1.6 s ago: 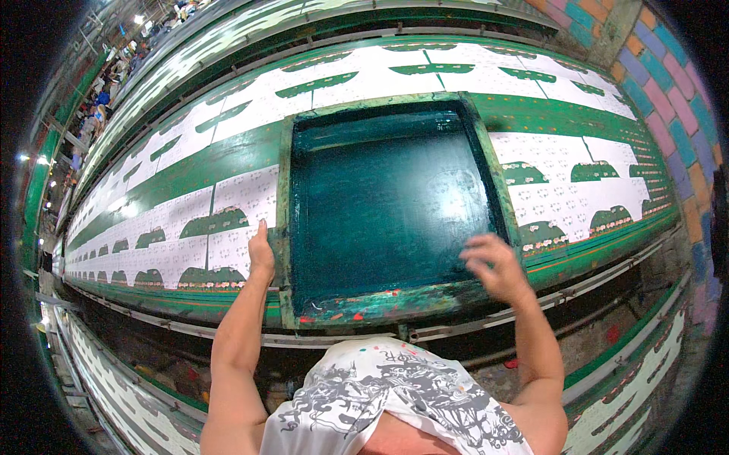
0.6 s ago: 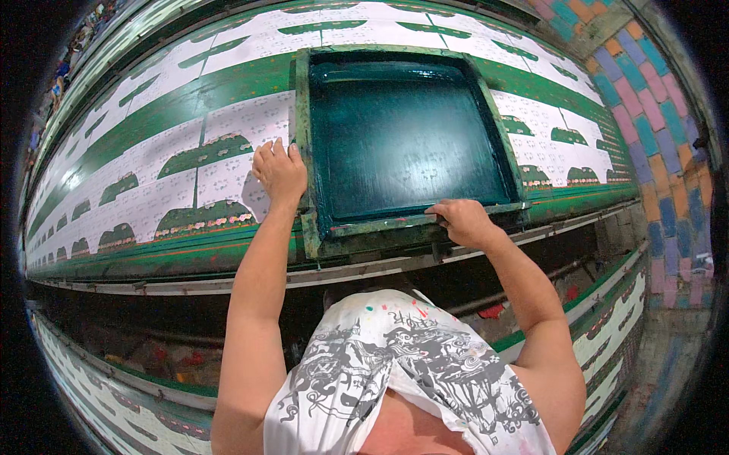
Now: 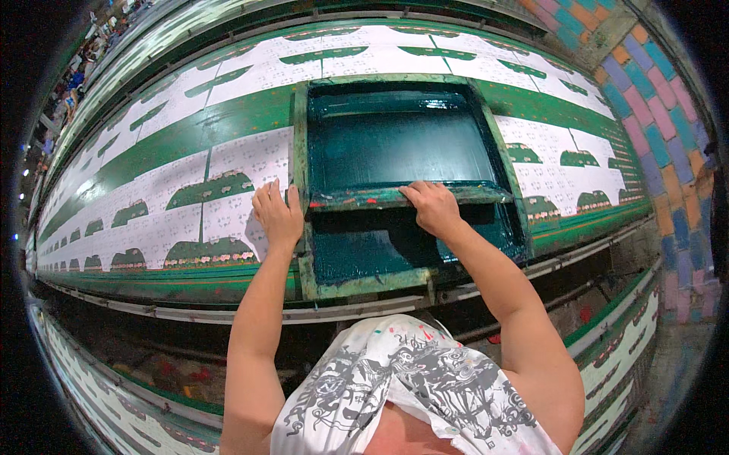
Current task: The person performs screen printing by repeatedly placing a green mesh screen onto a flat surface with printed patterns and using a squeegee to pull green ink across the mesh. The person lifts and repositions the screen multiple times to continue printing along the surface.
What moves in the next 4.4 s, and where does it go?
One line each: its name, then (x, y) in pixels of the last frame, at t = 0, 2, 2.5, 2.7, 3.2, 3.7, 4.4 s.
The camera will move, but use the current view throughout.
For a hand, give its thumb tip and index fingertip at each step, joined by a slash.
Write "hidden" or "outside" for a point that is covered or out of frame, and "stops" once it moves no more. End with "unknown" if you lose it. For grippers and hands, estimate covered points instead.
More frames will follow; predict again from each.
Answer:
long paint-stained squeegee: (410, 197) (422, 259) (442, 262) (392, 267) (393, 277) (428, 262) (456, 160)
left hand: (293, 190)/(275, 182) (297, 191)/(277, 181) (279, 191)/(261, 183) (265, 199)/(254, 196) (263, 202)/(257, 205) (273, 190)/(273, 207) (284, 193)/(276, 190)
right hand: (419, 201)/(404, 189) (433, 259)/(420, 249) (452, 262)/(450, 245) (508, 226)/(510, 222) (506, 223)/(510, 213) (441, 276)/(425, 261) (455, 167)/(456, 158)

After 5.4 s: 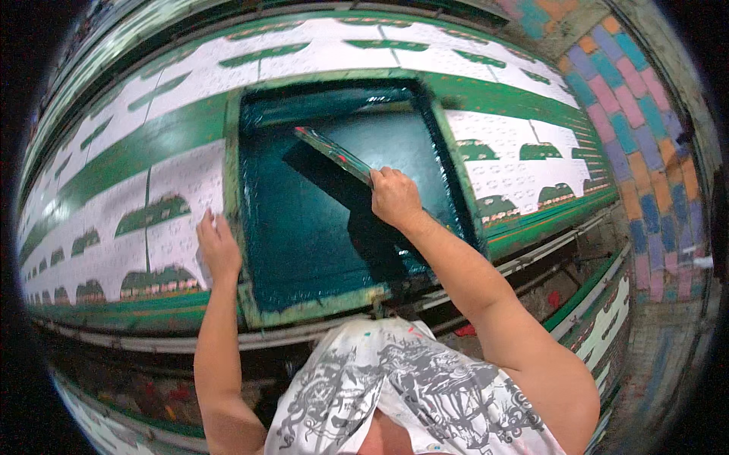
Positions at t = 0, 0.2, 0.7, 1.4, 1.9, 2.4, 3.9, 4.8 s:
green wooden-framed mesh printing screen: (344, 188) (344, 188) (353, 188) (373, 176) (376, 178) (452, 159) (548, 158) (548, 162)
long paint-stained squeegee: (382, 183) (363, 225) (373, 278) (374, 279) (380, 285) (446, 249) (568, 215) (567, 208)
left hand: (219, 218)/(208, 210) (212, 218)/(204, 211) (210, 212)/(204, 211) (210, 214)/(204, 232) (194, 223)/(197, 248) (230, 183)/(256, 202) (499, 165)/(496, 172) (502, 160)/(489, 180)
right hand: (378, 188)/(376, 181) (365, 231)/(356, 221) (368, 302)/(358, 279) (464, 203)/(463, 180) (482, 190)/(467, 179) (528, 163)/(513, 150) (595, 169)/(584, 162) (574, 210)/(571, 204)

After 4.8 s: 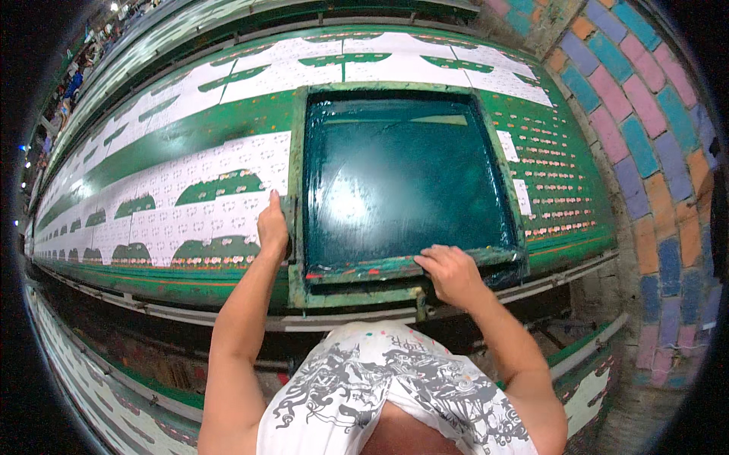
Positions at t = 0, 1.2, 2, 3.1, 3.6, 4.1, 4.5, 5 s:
long paint-stained squeegee: (412, 265) (400, 193) (394, 117) (405, 206) (413, 271) (392, 276) (412, 281) (416, 283)
left hand: (273, 191)/(284, 213) (272, 200)/(262, 198) (262, 212)/(247, 211) (274, 198)/(260, 195) (274, 192)/(261, 191) (264, 194)/(260, 210) (256, 197)/(250, 223) (255, 200)/(258, 227)
right hand: (435, 271)/(421, 259) (414, 198)/(398, 186) (404, 118)/(391, 111) (416, 209)/(403, 200) (414, 281)/(408, 264) (472, 247)/(475, 228) (511, 219)/(509, 197) (536, 212)/(521, 200)

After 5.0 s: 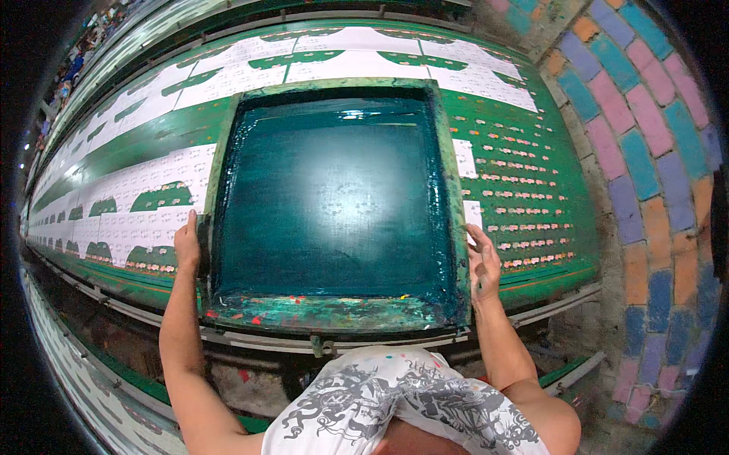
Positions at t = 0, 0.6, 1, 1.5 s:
green wooden-framed mesh printing screen: (335, 202) (444, 193) (528, 202) (525, 209)
long paint-stained squeegee: (328, 313) (436, 300) (523, 298) (551, 298)
left hand: (190, 211)/(197, 235) (229, 191)/(251, 211) (319, 204)/(315, 224) (415, 207)/(384, 225)
right hand: (487, 244)/(473, 226) (579, 229)/(558, 204) (620, 226)/(604, 205) (638, 229)/(624, 210)

